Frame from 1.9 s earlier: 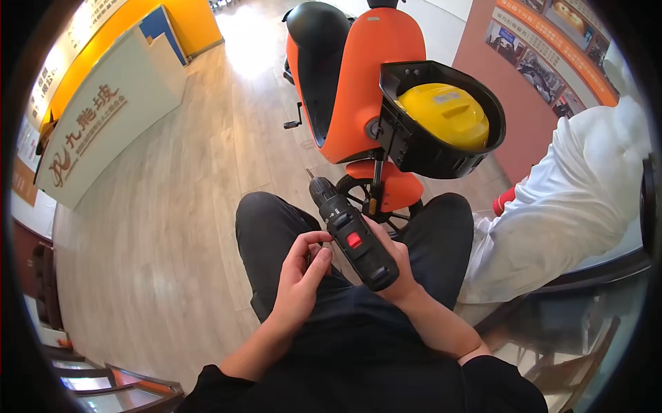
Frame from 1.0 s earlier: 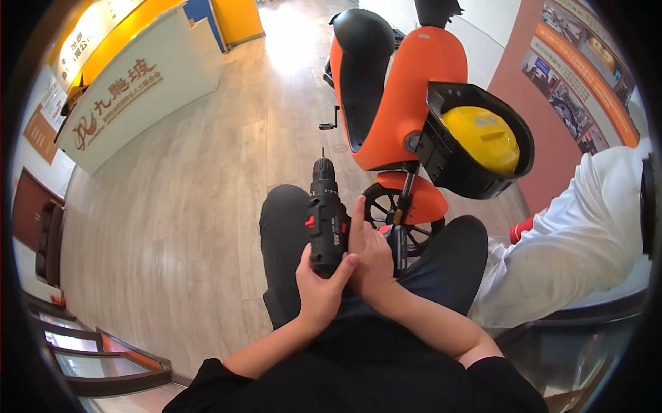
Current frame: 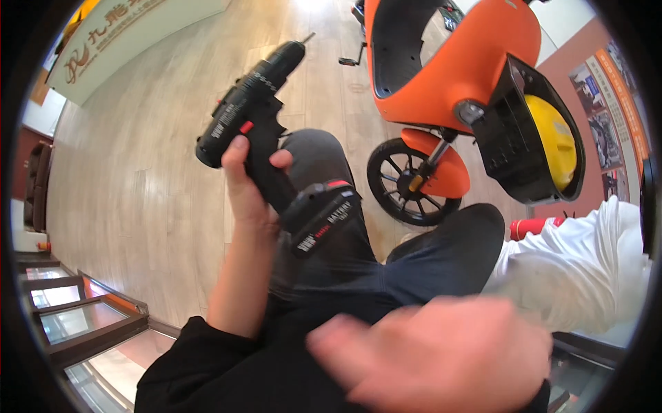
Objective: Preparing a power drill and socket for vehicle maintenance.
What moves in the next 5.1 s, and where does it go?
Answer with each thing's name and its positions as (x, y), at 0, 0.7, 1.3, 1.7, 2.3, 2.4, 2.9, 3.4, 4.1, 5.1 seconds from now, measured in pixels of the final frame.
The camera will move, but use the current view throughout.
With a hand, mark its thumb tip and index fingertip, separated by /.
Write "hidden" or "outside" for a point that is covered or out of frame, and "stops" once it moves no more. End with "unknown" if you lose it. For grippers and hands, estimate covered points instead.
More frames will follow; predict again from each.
black and red cordless drill: (259, 134) (252, 61) (119, 1) hidden outside outside outside outside outside outside
metal screwdriver bit: (308, 38) (294, 4) outside outside outside outside outside outside hidden outside
left hand: (236, 133)/(250, 115) (244, 60)/(248, 58) outside/(131, 6) unknown
right hand: (389, 374)/(341, 339) (474, 269)/(497, 247) (422, 242)/(429, 221) (349, 152)/(356, 147) (435, 309)/(429, 315) (403, 312)/(395, 318) outside outside outside outside

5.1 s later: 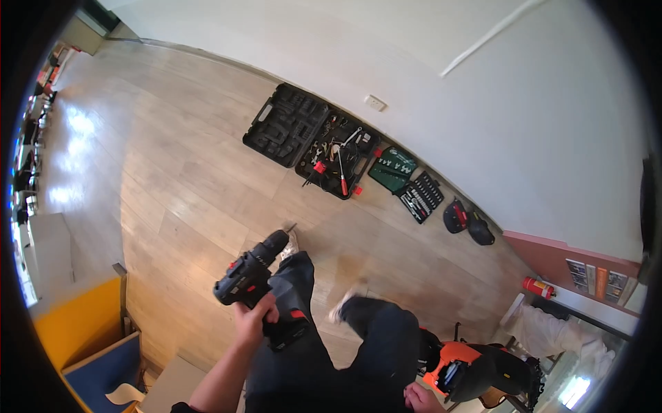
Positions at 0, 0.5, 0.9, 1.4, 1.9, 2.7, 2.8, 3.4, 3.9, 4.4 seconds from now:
black and red cordless drill: (253, 281) (250, 191) (275, 179) (296, 171) (296, 171) (304, 187) (306, 188) (322, 165) stops
thin black hex key: (381, 278) (364, 201) (327, 181) hidden hidden hidden hidden hidden hidden hidden
metal screwdriver bit: (293, 227) (276, 155) (300, 153) (324, 151) (323, 151) (329, 174) (328, 178) (346, 155) (340, 150) (337, 150)
left hand: (271, 297)/(266, 296) (265, 197)/(260, 193) (287, 182)/(281, 181) (303, 178)/(300, 173) (302, 179)/(302, 178) (308, 198)/(310, 196) (311, 198)/(313, 196) (326, 178)/(319, 175) (331, 164)/(329, 146) (330, 158)/(332, 146)
right hand: (404, 395)/(398, 392) (364, 212)/(362, 215) (323, 186)/(321, 189) (323, 163)/(322, 157) (321, 154)/(321, 147) (314, 183)/(317, 172) (313, 186)/(317, 173) (328, 160)/(332, 149) (328, 156)/(334, 148) (328, 155)/(336, 148)

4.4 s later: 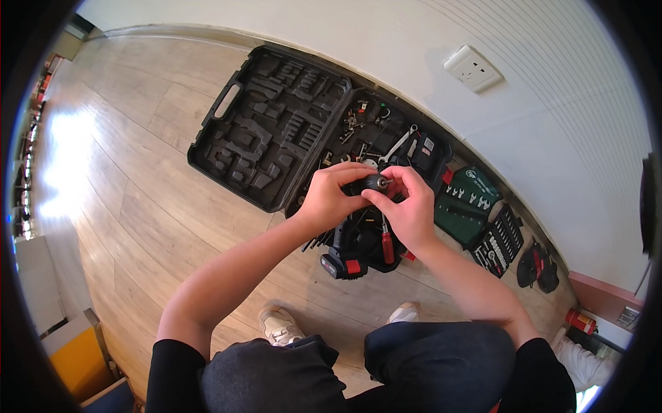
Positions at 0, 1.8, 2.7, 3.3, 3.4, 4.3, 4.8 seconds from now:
black and red cordless drill: (352, 212) (348, 209) (346, 211) (333, 209) (335, 209) (273, 283) (281, 280)
metal screwdriver bit: (387, 183) (381, 179) (401, 169) (395, 223) (402, 223) (370, 135) hidden
left hand: (368, 198)/(373, 172) (364, 200)/(369, 171) (360, 201)/(368, 174) (354, 190)/(349, 175) (351, 187)/(346, 176) (278, 256)/(269, 250) (288, 253)/(279, 246)
right hand: (367, 194)/(383, 177) (369, 198)/(372, 159) (413, 167)/(408, 163) (408, 213)/(401, 212) (409, 218)/(402, 216) (373, 128)/(367, 127) (359, 124)/(356, 122)

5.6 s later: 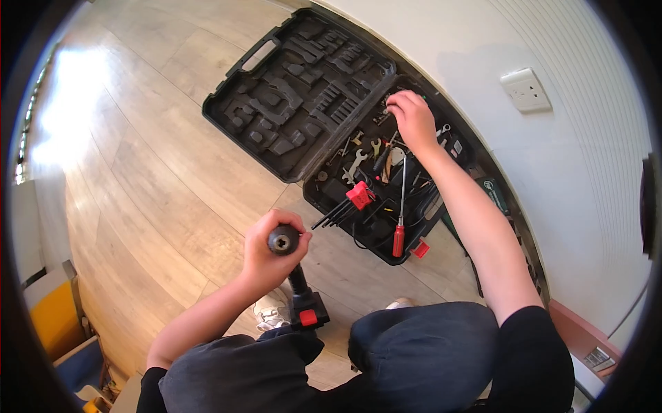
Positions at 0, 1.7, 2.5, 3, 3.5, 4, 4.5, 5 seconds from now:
black and red cordless drill: (293, 266) hidden (324, 278) (325, 282) (322, 285) (311, 283) (301, 279) (307, 278)
small metal bit socket: hidden (357, 263) (379, 207) (381, 208) hidden hidden hidden hidden
right hand: (388, 112)/(386, 109) (356, 265)/(352, 255) (388, 193)/(383, 195) (387, 196)/(382, 193) (396, 183)/(391, 185) (369, 120)/(366, 117) (324, 114)/(326, 107) (325, 115)/(335, 105)

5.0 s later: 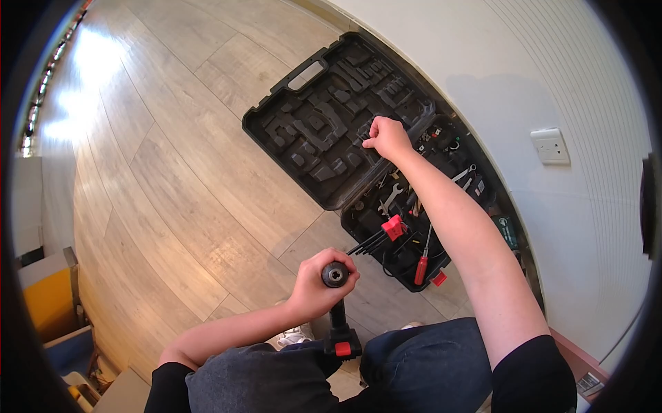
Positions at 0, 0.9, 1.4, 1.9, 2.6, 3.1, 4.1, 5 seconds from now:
black and red cordless drill: (345, 304) (354, 303) (360, 300) (366, 302) (362, 303) stops
small metal bit socket: hidden (477, 234) (446, 259) (418, 270) (414, 270) (411, 271) (415, 266) hidden
right hand: (365, 144)/(376, 136) (477, 229)/(470, 225) (454, 250)/(447, 246) (417, 267)/(409, 255) (412, 264)/(403, 257) (413, 264)/(401, 258) (412, 266)/(404, 266) (480, 267)/(478, 270)

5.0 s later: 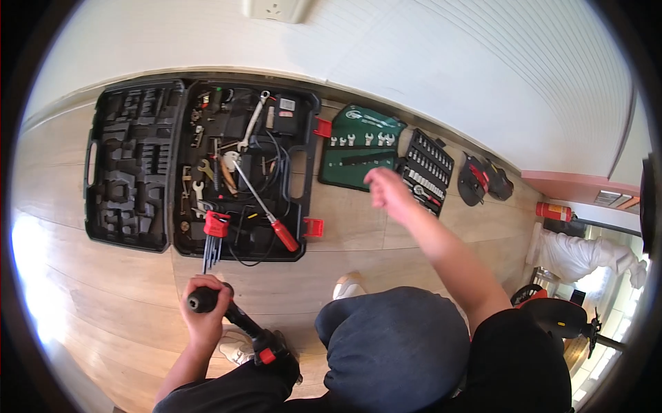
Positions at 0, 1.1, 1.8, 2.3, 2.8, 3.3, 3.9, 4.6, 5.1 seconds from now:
black and red cordless drill: (230, 313) (241, 302) (236, 318) (248, 287) (309, 284) (411, 251) (407, 264) (408, 268) (404, 269)
small metal bit socket: hidden hidden hidden hidden hidden hidden hidden (440, 180) (455, 183)
left hand: (227, 291)/(216, 288) (243, 278)/(234, 274) (236, 289)/(226, 285) (258, 254)/(251, 249) (309, 256)/(303, 246) (408, 239)/(414, 227) (426, 247)/(424, 239) (419, 250)/(421, 243) (414, 251)/(414, 243)
right hand: (373, 175)/(371, 181) (435, 158)/(439, 163) (229, 174)/(227, 166) (412, 265)/(411, 260) (444, 187)/(443, 183) (437, 182)/(438, 177) (445, 184)/(446, 178) (440, 185)/(441, 178) (447, 184)/(449, 180)

